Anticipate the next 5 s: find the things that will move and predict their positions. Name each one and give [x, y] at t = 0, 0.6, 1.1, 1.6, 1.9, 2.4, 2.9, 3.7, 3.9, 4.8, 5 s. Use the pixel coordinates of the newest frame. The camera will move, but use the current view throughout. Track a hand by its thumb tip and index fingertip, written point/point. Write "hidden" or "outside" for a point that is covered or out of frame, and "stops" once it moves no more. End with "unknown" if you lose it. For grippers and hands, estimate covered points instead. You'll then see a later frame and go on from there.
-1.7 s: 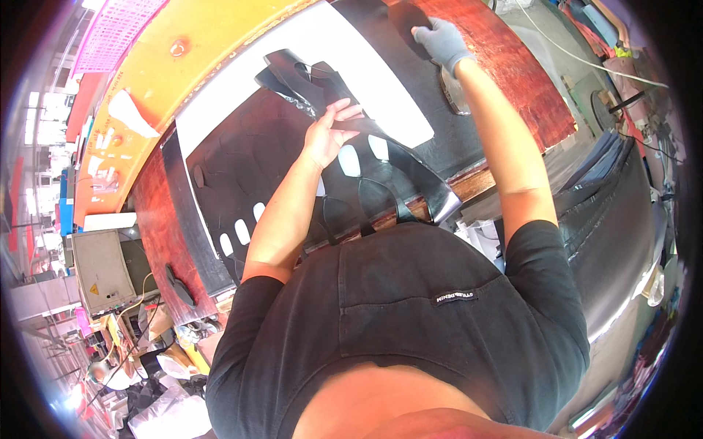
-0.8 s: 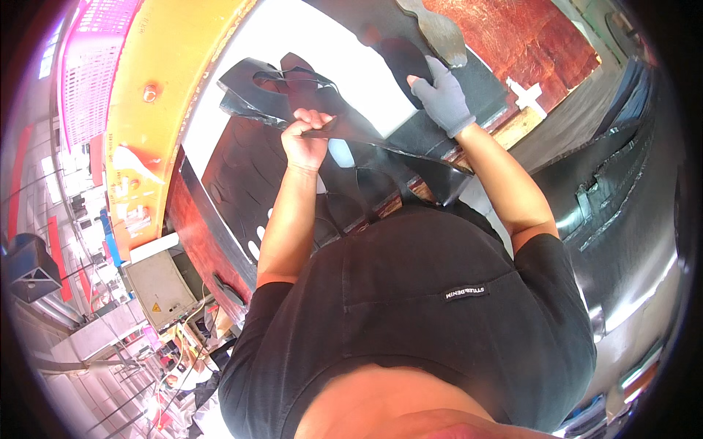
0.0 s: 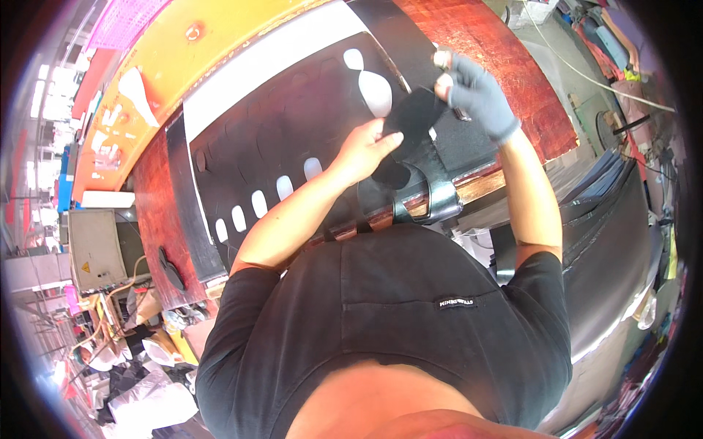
thick stack of black insoles: [409, 126] [361, 75] [360, 65] [370, 48] [366, 49] [366, 43] [326, 72] [296, 78] [305, 106] [290, 146] [289, 145]
left hand: [403, 133]/[403, 128] [378, 119]/[369, 111] [340, 139]/[338, 128] [339, 94]/[327, 85] [339, 93]/[328, 85] [337, 90]/[326, 86] [335, 72]/[319, 82] [298, 80]/[289, 73] [272, 88]/[264, 89] [222, 123]/[229, 103] [219, 122]/[235, 105]
right hand: [442, 88]/[435, 68] [361, 72]/[363, 59] [354, 51]/[352, 51] [356, 67]/[359, 62] [347, 64]/[349, 67] [343, 61]/[345, 64] [342, 57]/[337, 59] [314, 107]/[316, 84] [330, 124]/[324, 107] [338, 175]/[330, 135] [338, 186]/[332, 142]

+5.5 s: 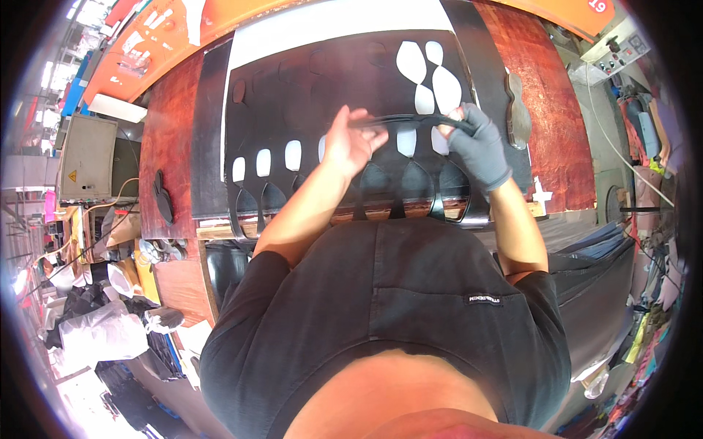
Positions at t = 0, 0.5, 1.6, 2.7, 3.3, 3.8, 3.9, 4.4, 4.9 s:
black sheet with sole-shaped cut-outs: [343, 115] [343, 115] [354, 126] [359, 135] [355, 139] [349, 137] [348, 140] [357, 154] [352, 150]
thick stack of black insoles: [412, 120] [395, 79] hidden hidden [402, 153] [426, 1] [390, 18] [374, 144] [372, 142]
left hand: [345, 107]/[364, 111] [375, 106]/[401, 121] [389, 164]/[393, 171] [376, 141]/[380, 156] [384, 149]/[398, 150] [337, 173]/[340, 169] [342, 167]/[354, 168] [365, 179]/[379, 190] [368, 172]/[376, 167]
right hand: [441, 130]/[443, 123] [381, 44]/[386, 45] [474, 171]/[477, 166] [408, 154]/[406, 115] [400, 134]/[404, 110] outside [397, 29]/[401, 24] [377, 152]/[378, 139] [379, 165]/[376, 141]

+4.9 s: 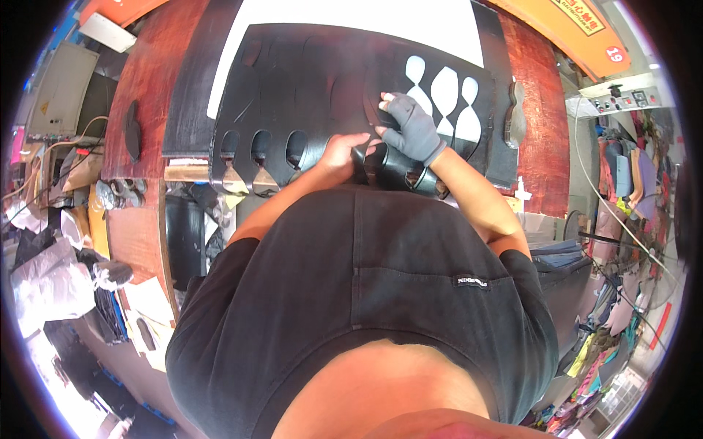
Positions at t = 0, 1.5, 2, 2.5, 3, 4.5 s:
black sheet with sole-shaped cut-outs: [346, 112] [326, 113] [333, 115] [327, 112] [322, 114] [322, 115]
thick stack of black insoles: [379, 104] [343, 84] [342, 84] [337, 71] outside [279, 25]
left hand: [367, 133]/[374, 131] [340, 124]/[362, 123] [349, 134]/[359, 130] [355, 141]/[363, 127] [299, 127]/[309, 128] [261, 123]/[277, 126]
right hand: [380, 128]/[384, 104] [352, 111]/[349, 96] [356, 114]/[350, 95] [348, 97]/[345, 79] outside [287, 37]/[284, 19]

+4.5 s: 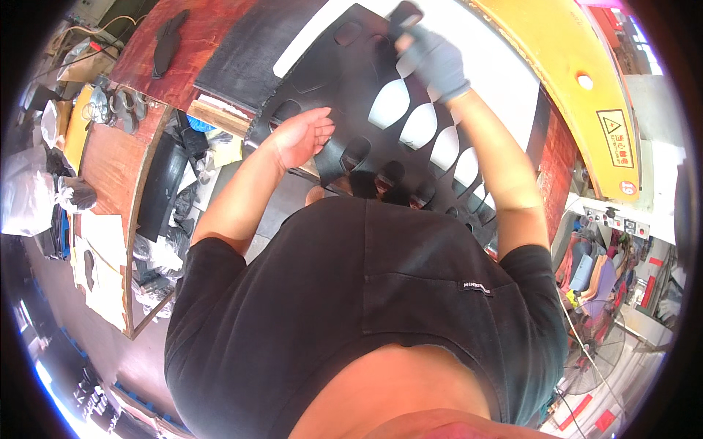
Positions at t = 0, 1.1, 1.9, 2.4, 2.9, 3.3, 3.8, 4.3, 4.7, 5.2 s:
thick stack of black insoles: [404, 31] [428, 22] [325, 58] [459, 1] [354, 88] [374, 92] [364, 82] [352, 81] [356, 74] [370, 79]
left hand: [329, 111]/[336, 121] [283, 103]/[273, 74] [292, 72]/[308, 73] [298, 66]/[285, 49] [358, 86]/[362, 73] [350, 94]/[373, 70] [336, 90]/[358, 62] [343, 58]/[339, 52] [338, 45]/[334, 36] [377, 96]/[391, 55]
right hand: [406, 47]/[411, 28] [469, 8]/[464, 11] [310, 87]/[325, 53] outside [374, 137]/[378, 103] [391, 111]/[395, 88] [399, 107]/[398, 82] [373, 98]/[371, 74] [378, 95]/[381, 76] [377, 91]/[377, 76]

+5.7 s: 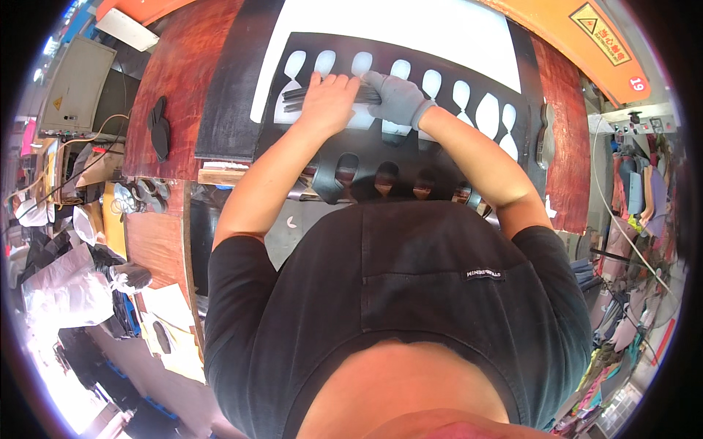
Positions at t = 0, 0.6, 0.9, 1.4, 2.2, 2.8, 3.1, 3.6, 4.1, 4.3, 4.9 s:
thick stack of black insoles: [332, 97] [342, 88] [351, 94] [382, 134] [380, 140] [393, 144] [389, 146] [388, 145] [385, 144] [399, 149] [233, 99]
left hand: [346, 106]/[352, 82] [357, 99]/[352, 77] [348, 62]/[366, 73] [355, 115]/[394, 106] [382, 142]/[409, 137] [404, 150]/[416, 133] [413, 157]/[416, 130] [412, 152]/[413, 137] [408, 147]/[411, 147] [403, 128]/[419, 143] [214, 89]/[220, 96]
right hand: [374, 107]/[366, 81] [404, 81]/[413, 65] [392, 84]/[389, 61] [388, 108]/[381, 101] [383, 121]/[383, 103] [398, 104]/[390, 90] [378, 122]/[376, 93] [377, 135]/[360, 102] [382, 112]/[368, 89] [393, 95]/[383, 79] [419, 99]/[423, 83]

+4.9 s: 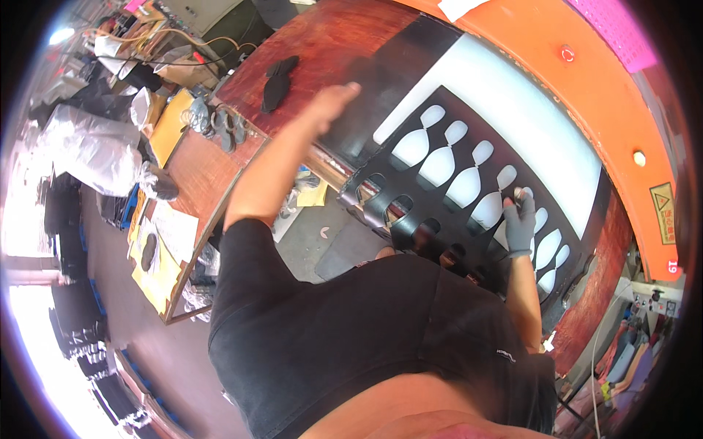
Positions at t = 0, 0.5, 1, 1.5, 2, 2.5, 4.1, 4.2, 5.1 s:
black sheet with sole-shaped cut-outs: [459, 214] [459, 214] [459, 214] [459, 214] [459, 214] [459, 214] [474, 237] [475, 235] [451, 429]
thick stack of black insoles: [360, 104] [314, 83] [313, 84] [313, 84] [313, 84] [313, 84] [313, 84] [313, 84] hidden
small stack of black insoles: [279, 85] [279, 85] [278, 87] [278, 85] [268, 93] [314, 86] [329, 92] [329, 92] hidden
left hand: [355, 86]/[352, 94] [315, 77]/[300, 72] [278, 80]/[264, 85] [282, 84]/[268, 83] [273, 75]/[271, 80] [320, 87]/[304, 73] [416, 120]/[412, 121] [418, 115]/[414, 116] [539, 205]/[534, 210]
right hand: [507, 201]/[515, 190] [500, 223]/[507, 211] [501, 225]/[507, 212] [502, 225]/[507, 213] [502, 222]/[507, 212] [501, 222]/[507, 211] [569, 264]/[564, 261] [572, 265]/[568, 260] outside

